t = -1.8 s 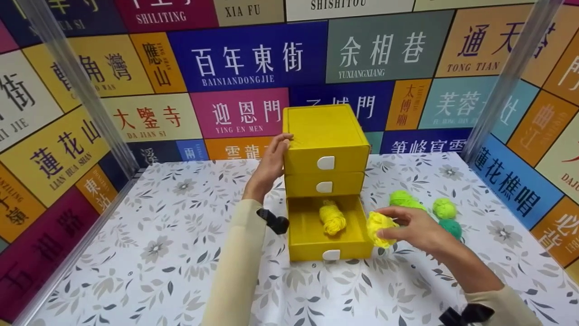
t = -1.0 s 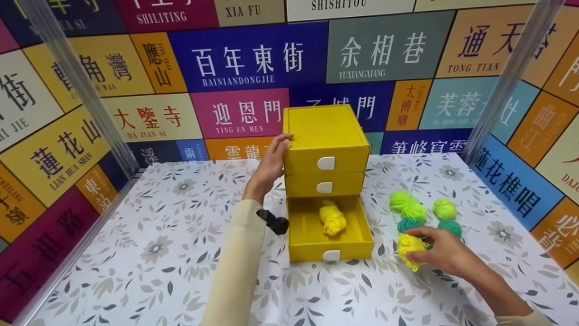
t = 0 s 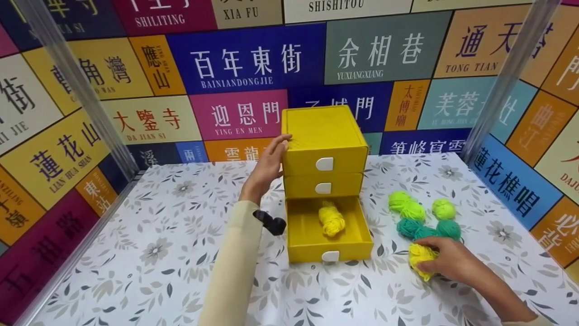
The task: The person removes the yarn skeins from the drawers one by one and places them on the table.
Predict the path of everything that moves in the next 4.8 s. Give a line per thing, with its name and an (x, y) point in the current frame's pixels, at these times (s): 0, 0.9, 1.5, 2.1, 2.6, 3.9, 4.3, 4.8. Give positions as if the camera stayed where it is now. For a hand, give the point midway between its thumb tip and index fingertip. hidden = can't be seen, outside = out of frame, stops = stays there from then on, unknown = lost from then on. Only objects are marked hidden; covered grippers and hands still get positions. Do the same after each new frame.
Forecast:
long yellow yarn skein: (331, 219) (331, 219) (331, 219) (330, 220) (330, 218) (334, 216) (350, 216) (388, 218)
right hand: (419, 248) (392, 224) (351, 212) (334, 208) (332, 211) (336, 208) (350, 207) (387, 206)

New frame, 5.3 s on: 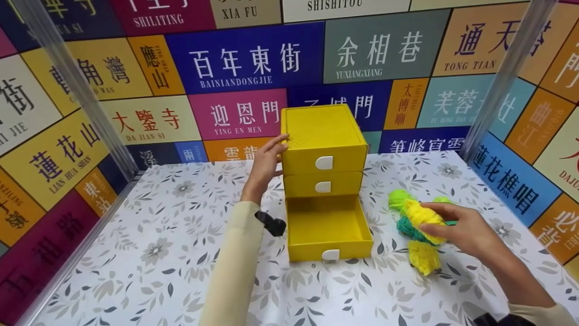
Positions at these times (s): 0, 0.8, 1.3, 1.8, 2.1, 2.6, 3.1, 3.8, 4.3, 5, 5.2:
long yellow yarn skein: (425, 222) (464, 250) (467, 260) stops
yellow drawer with white handle: (329, 235) (329, 235) (329, 235) (329, 235) (329, 235) (329, 235) (329, 235) (329, 235) (328, 233) (327, 225) (326, 221)
right hand: (424, 209) (464, 240) (466, 248) (448, 229) (413, 227) (375, 244) (352, 253) (335, 252) (333, 250) (331, 238) (330, 234)

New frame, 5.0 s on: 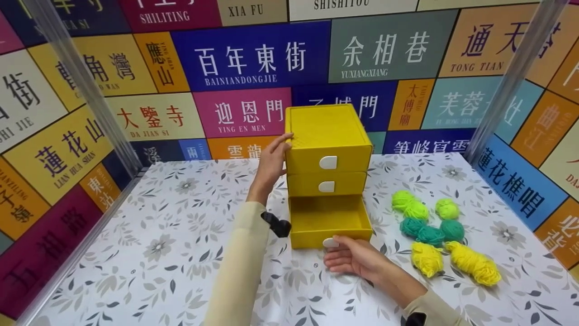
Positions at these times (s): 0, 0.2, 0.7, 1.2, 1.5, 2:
yellow drawer with white handle: (330, 225) (329, 221) (327, 215) (327, 210) (326, 208) (326, 206)
right hand: (333, 238) (332, 234) (331, 223) (331, 216) (332, 213) (331, 209)

